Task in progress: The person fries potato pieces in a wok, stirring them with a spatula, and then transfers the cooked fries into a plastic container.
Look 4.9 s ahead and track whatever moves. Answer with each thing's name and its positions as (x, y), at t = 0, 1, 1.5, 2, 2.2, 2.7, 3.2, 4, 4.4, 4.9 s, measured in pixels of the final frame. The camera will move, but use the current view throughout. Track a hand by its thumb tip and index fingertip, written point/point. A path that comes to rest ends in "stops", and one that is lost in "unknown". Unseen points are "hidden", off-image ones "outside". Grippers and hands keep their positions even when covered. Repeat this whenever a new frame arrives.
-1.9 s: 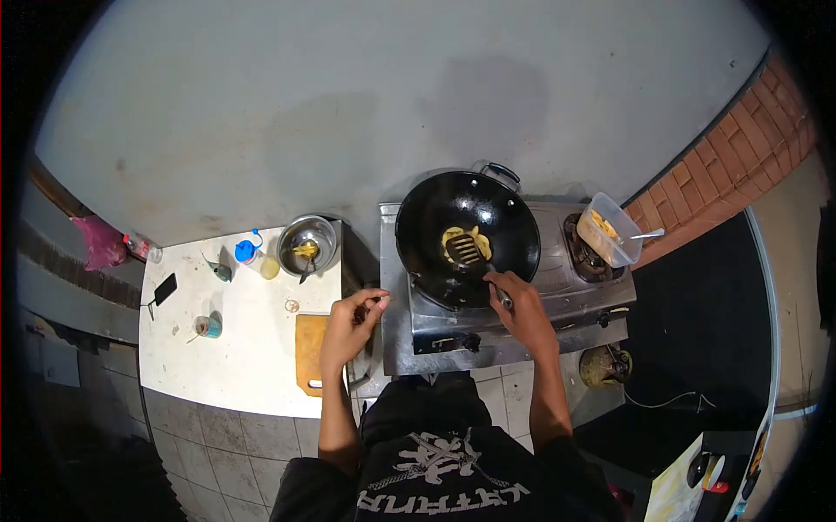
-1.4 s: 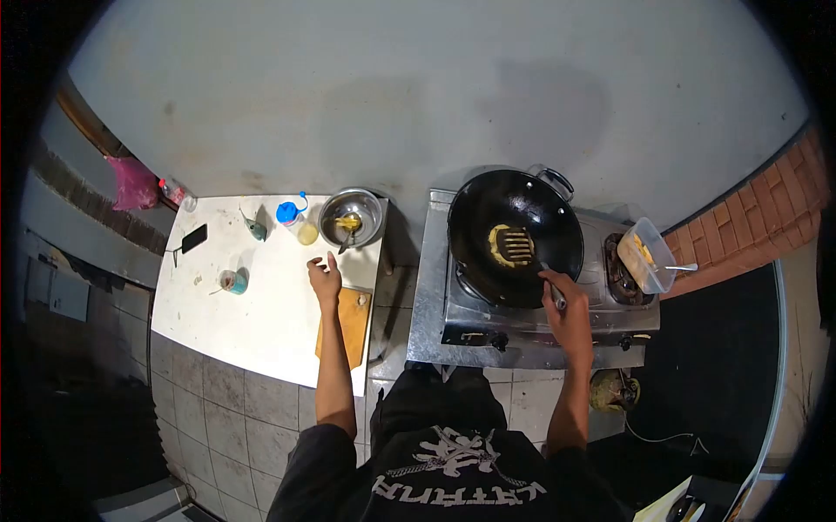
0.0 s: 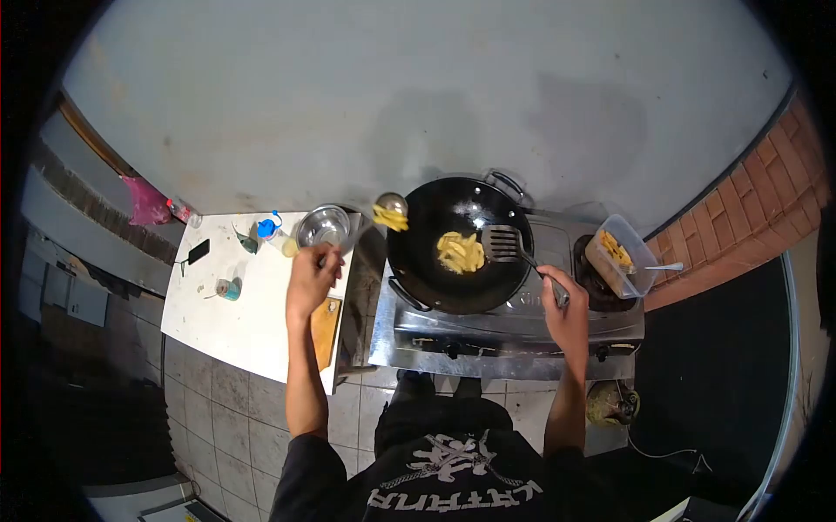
slotted spatula with grey handle: (524, 256) (521, 264) (486, 269) (474, 273) (471, 281) (471, 269) (481, 268) (490, 262) (484, 255) (490, 261)
small metal ladle: (367, 227) (387, 243) (310, 246) (322, 250) (323, 246) stops
left hand: (338, 246)/(341, 264) (368, 271)/(368, 283) (295, 264)/(308, 269) (307, 252)/(315, 259) (310, 252)/(317, 259) (311, 271)/(317, 273) (403, 306)/(399, 305) (406, 295)/(393, 288) stops
right hand: (544, 283)/(541, 272) (533, 286)/(530, 272) (498, 297)/(494, 284) (491, 305)/(491, 292) (488, 310)/(487, 295) (485, 305)/(479, 287) (497, 291)/(491, 279) (500, 283)/(496, 271) stops

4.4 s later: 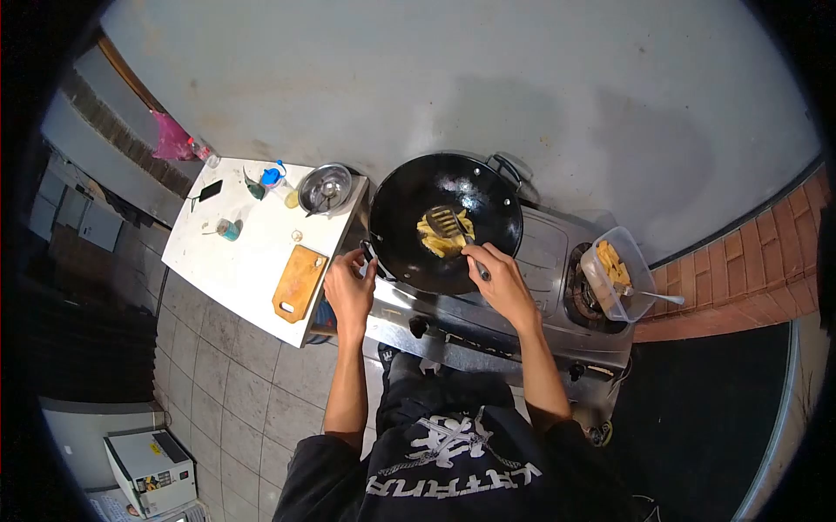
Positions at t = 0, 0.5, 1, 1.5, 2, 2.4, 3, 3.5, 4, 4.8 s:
pile of yellow potato strips: (444, 234) (446, 232) (446, 230) (445, 230) (446, 232) (446, 229) (446, 233) (444, 235) (435, 233) (427, 225)
right hand: (468, 261)/(467, 250) (473, 264)/(470, 253) (469, 266)/(467, 253) (472, 268)/(469, 256) (481, 271)/(477, 259) (476, 265)/(472, 254) (474, 270)/(471, 259) (477, 268)/(474, 257) (471, 266)/(470, 253) (449, 266)/(451, 254)

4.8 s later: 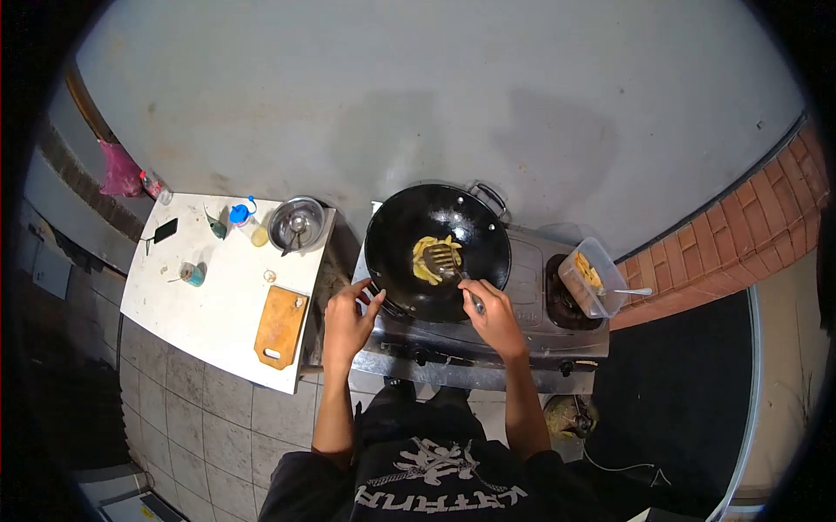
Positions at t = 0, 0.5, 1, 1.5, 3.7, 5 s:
left hand: (383, 294)/(368, 281) (390, 295)/(377, 281) (391, 297)/(378, 283) (393, 300)/(380, 284) stops
right hand: (462, 295)/(461, 284) (469, 297)/(469, 286) (466, 300)/(465, 289) (480, 289)/(478, 280) (463, 303)/(462, 291) (479, 299)/(478, 289)

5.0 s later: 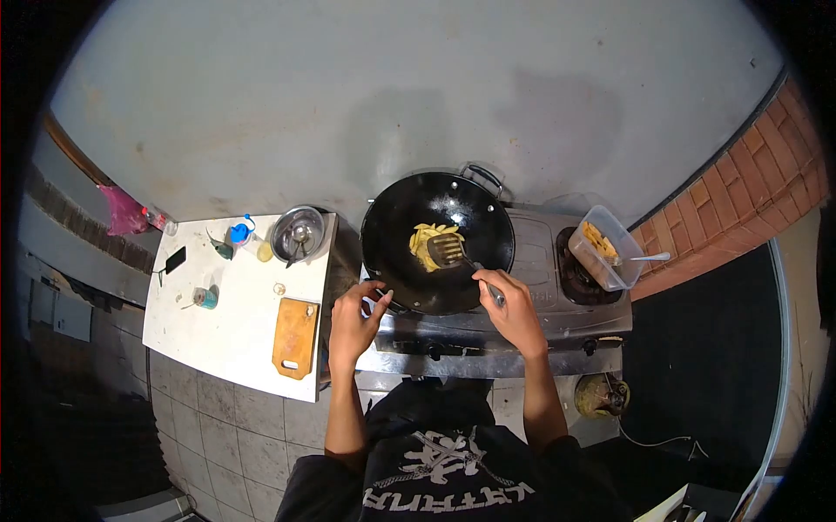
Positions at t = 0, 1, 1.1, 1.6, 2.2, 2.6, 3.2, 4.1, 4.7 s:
slotted spatula with grey handle: (465, 260) (468, 259) (463, 260) (467, 256) (472, 252) (468, 253) (483, 256) (501, 233) (468, 219)
right hand: (479, 287)/(477, 276) (481, 288)/(478, 276) (474, 290)/(472, 278) (478, 287)/(476, 276) (484, 284)/(481, 273) (477, 286)/(473, 273) (491, 289)/(489, 274) (509, 240)/(508, 232) (479, 235)/(475, 226)

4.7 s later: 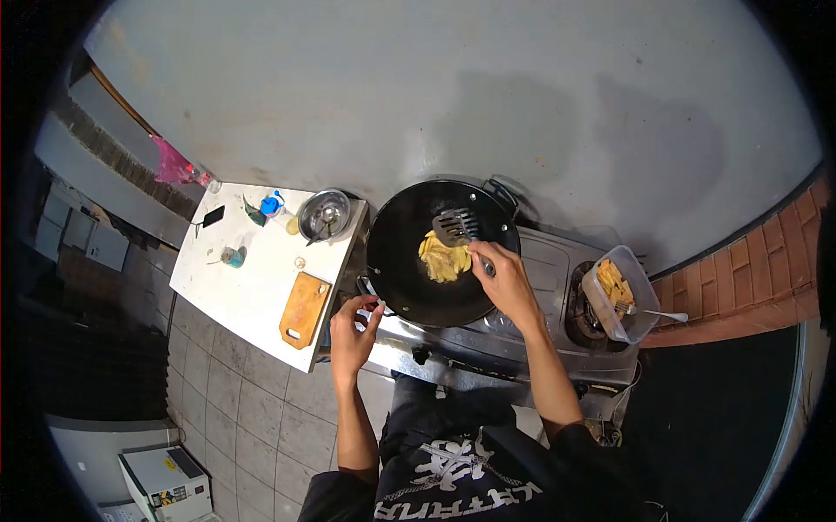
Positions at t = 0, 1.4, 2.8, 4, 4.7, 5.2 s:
slotted spatula with grey handle: (466, 238) (433, 237) (460, 242) (472, 263) stops
left hand: (383, 306)/(374, 299) (384, 305)/(378, 297) (378, 305)/(370, 298) (380, 315)/(372, 307) stops
right hand: (474, 256)/(473, 246) (449, 260)/(445, 248) (473, 273)/(469, 258) (484, 293)/(482, 278) (491, 285)/(489, 274) (489, 285)/(487, 268)

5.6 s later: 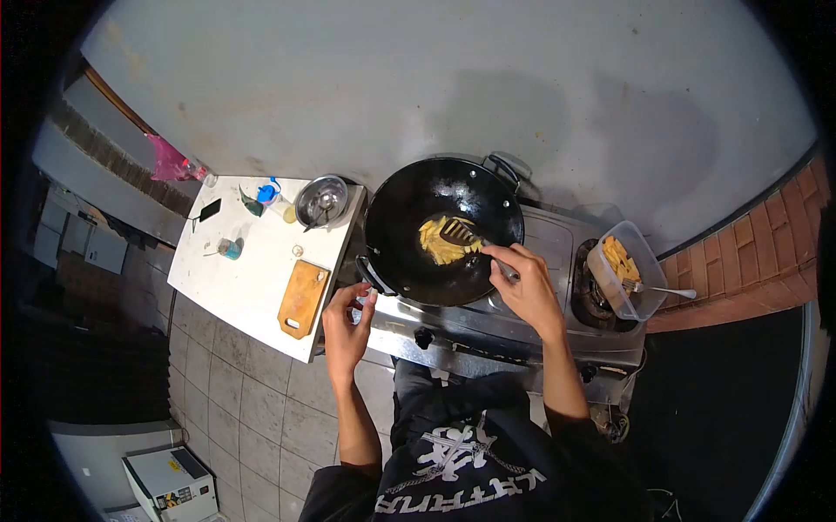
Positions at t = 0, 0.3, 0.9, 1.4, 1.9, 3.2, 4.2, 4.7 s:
slotted spatula with grey handle: (473, 239) (452, 246) (459, 237) (463, 241) (460, 245) (462, 245) (450, 241) (451, 245)
pile of yellow potato strips: (447, 240) (442, 239) (431, 241) (431, 225) (431, 241) (437, 229) (448, 245) (444, 249)
left hand: (374, 296)/(368, 287) (380, 290)/(374, 280) (364, 280)/(359, 270) (368, 282)/(363, 274) (375, 290)/(369, 281) (381, 287)/(373, 278) (381, 288)/(374, 284) (376, 280)/(366, 273)
right hand: (488, 265)/(484, 247) (464, 266)/(462, 253) (474, 271)/(471, 247) (473, 269)/(471, 249) (474, 272)/(470, 252) (475, 281)/(471, 261) (456, 273)/(451, 253) (466, 278)/(463, 256)

